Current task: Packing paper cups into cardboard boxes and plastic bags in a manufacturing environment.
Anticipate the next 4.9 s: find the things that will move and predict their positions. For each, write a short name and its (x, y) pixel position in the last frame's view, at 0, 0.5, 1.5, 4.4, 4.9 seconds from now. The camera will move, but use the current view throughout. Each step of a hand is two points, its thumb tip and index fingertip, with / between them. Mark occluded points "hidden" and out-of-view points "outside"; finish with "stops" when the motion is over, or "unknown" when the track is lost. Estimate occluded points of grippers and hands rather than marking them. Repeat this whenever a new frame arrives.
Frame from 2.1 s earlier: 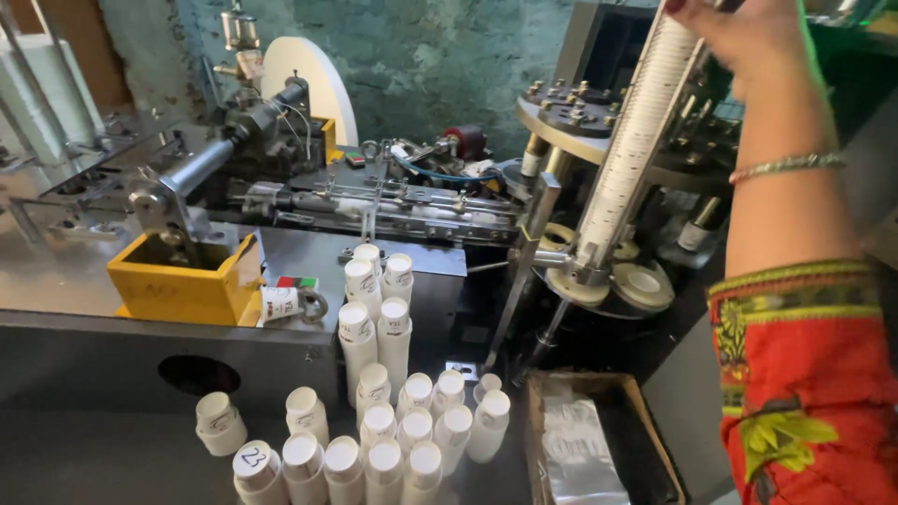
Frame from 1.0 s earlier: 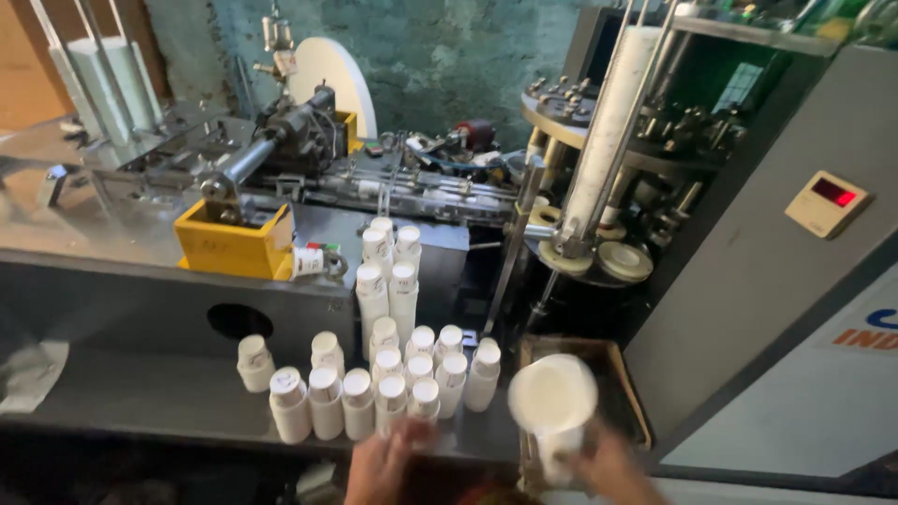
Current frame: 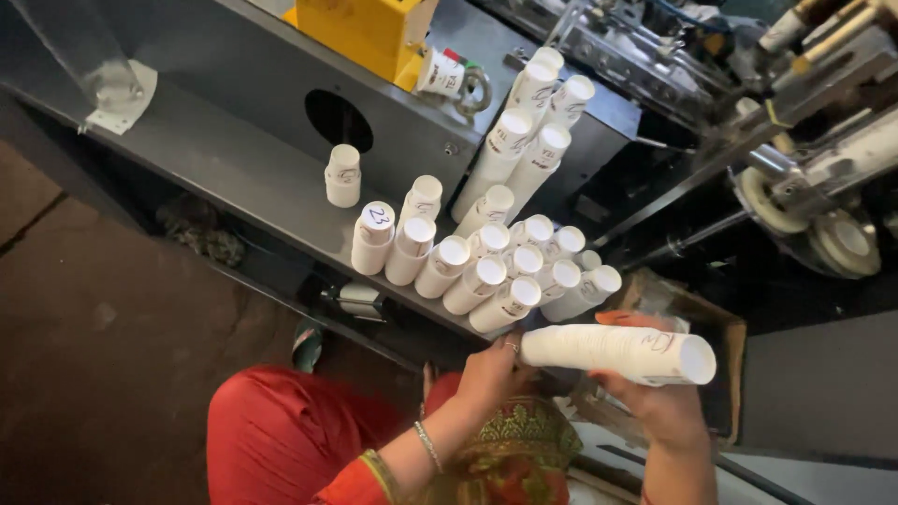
stack of white paper cups: (631, 351) (627, 332) (589, 366) hidden (563, 302)
short stack of white paper cups: (547, 346) (532, 329) (593, 283) stops
left hand: (534, 369)/(520, 335) (510, 338)/(503, 340) (518, 332)/(511, 341) unknown
right hand: (599, 380)/(616, 331) (553, 347)/(583, 316) (539, 358)/(561, 336) unknown

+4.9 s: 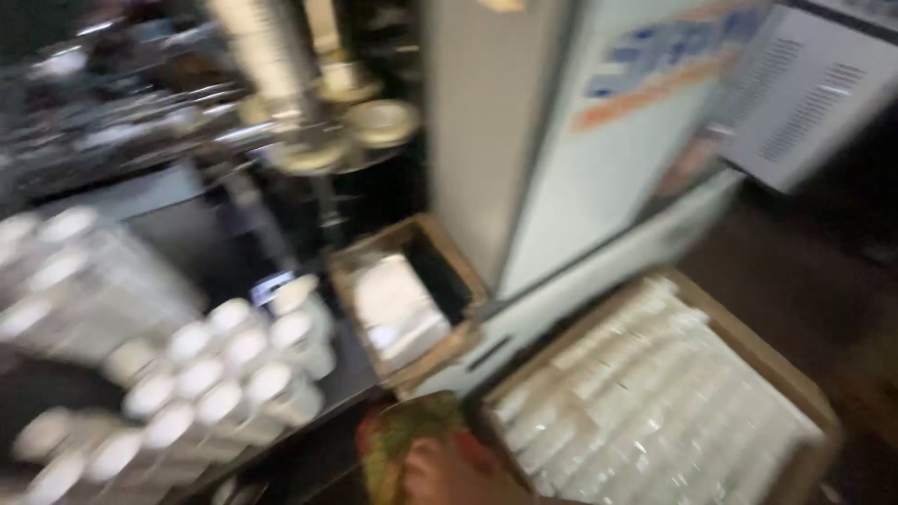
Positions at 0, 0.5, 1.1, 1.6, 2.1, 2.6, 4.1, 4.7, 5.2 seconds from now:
stack of white paper cups: (285, 394) (285, 394) (285, 394) (285, 394) (285, 394) (285, 394) (283, 492) outside outside
clear plastic bag: hidden (345, 337) (342, 343) (380, 474) (349, 502) outside outside outside outside
right hand: outside (341, 374)/(333, 354) (342, 373)/(338, 357) (401, 480)/(385, 477) (387, 487)/(379, 476) outside (281, 459)/(278, 451) outside outside

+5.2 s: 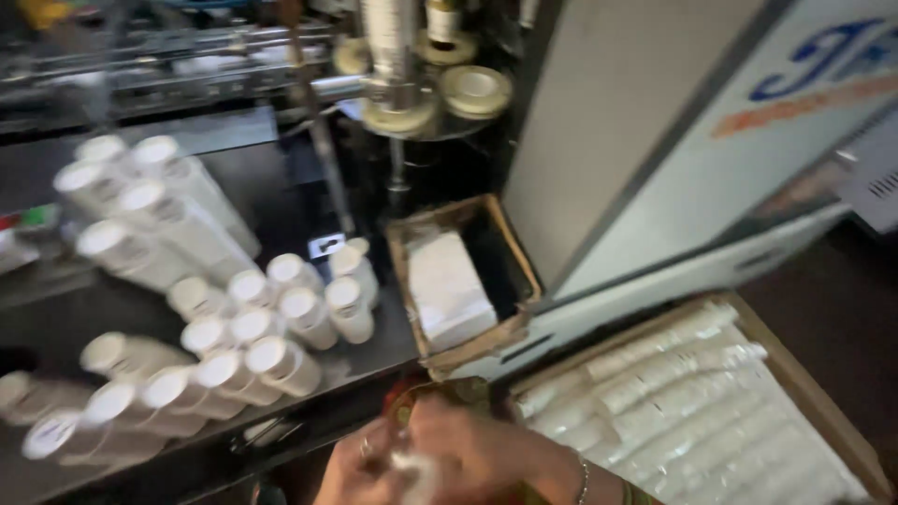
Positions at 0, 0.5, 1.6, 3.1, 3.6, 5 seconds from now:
short stack of white paper cups: (349, 310) (349, 310) (357, 327) hidden (361, 366) hidden
clear plastic bag: hidden hidden (405, 480) hidden (377, 361) hidden
left hand: (412, 479)/(420, 446) (410, 423)/(411, 421) (383, 456)/(368, 460) (401, 454)/(401, 446) (318, 396)/(322, 391) outside/(439, 504)
right hand: (426, 475)/(440, 462) (504, 432)/(517, 415) (348, 331)/(357, 308) (407, 371)/(411, 367) (370, 345)/(363, 325) unknown

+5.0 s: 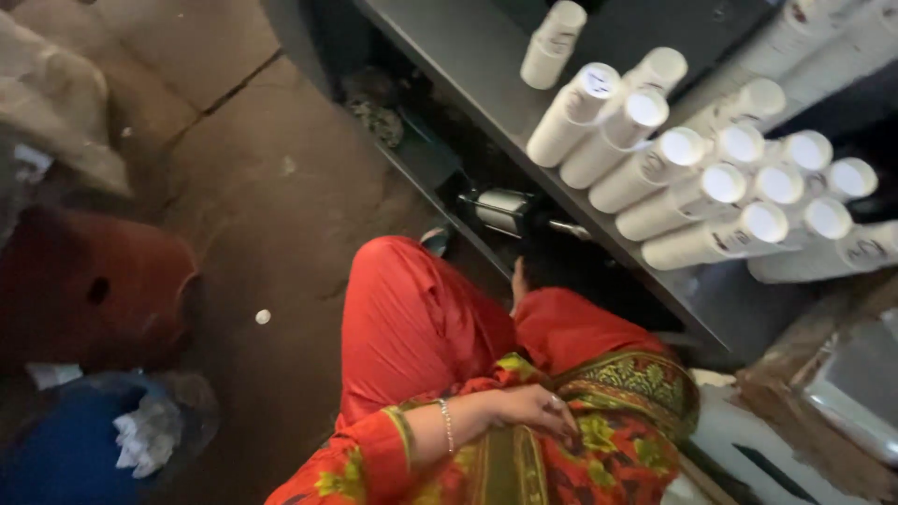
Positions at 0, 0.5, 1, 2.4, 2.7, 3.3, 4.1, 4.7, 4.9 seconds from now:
short stack of white paper cups: (828, 255) (828, 255) (828, 255) (828, 255) (828, 255) (828, 255) (729, 296) hidden hidden
clear plastic bag: hidden hidden (880, 338) hidden hidden (594, 393) (592, 437) (687, 427) (764, 418)
left hand: (569, 431)/(578, 435) (554, 404)/(555, 412) (543, 400)/(546, 408) (558, 380)/(563, 377) (644, 424)/(661, 392) (565, 356)/(567, 362) (549, 392)/(553, 392) (689, 451)/(720, 430) (719, 430)/(744, 404)

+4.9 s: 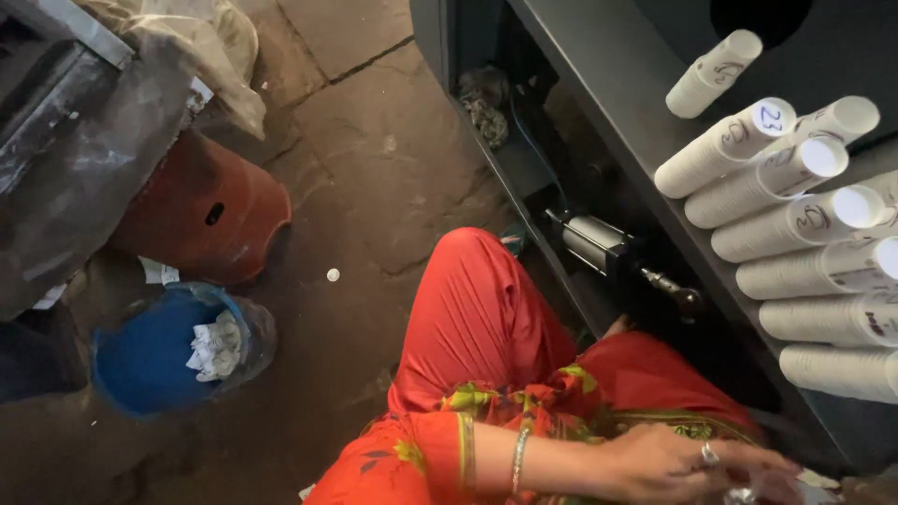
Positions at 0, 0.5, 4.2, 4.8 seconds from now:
clear plastic bag: (793, 491) hidden outside outside
left hand: (743, 493)/(774, 473) (716, 497)/outside outside outside

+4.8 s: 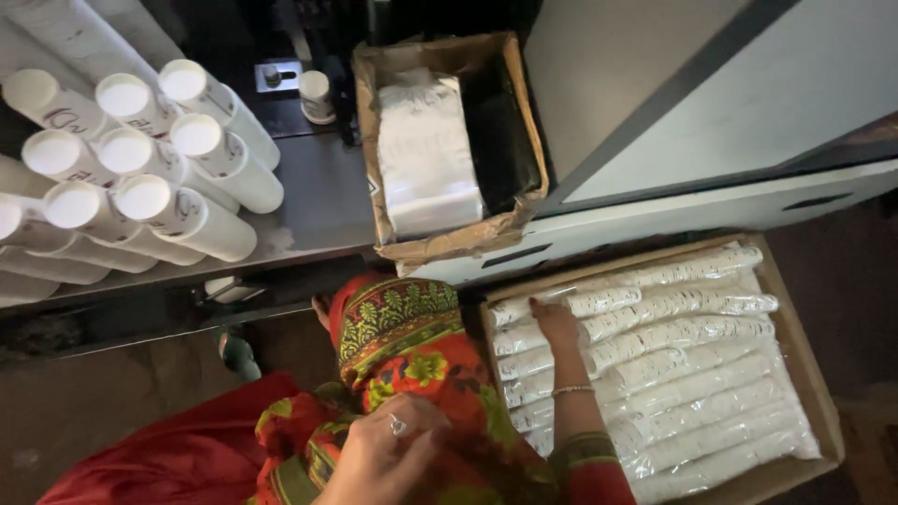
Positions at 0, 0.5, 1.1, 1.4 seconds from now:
clear plastic bag: hidden (549, 295) (390, 445) (355, 473)
left hand: (432, 436)/(435, 430) (411, 441)/(412, 435) (307, 404)/(344, 401) (281, 445)/(310, 425)
right hand: (532, 303)/(537, 313) (551, 305)/(559, 299) (438, 431)/(454, 421) (401, 439)/(425, 436)

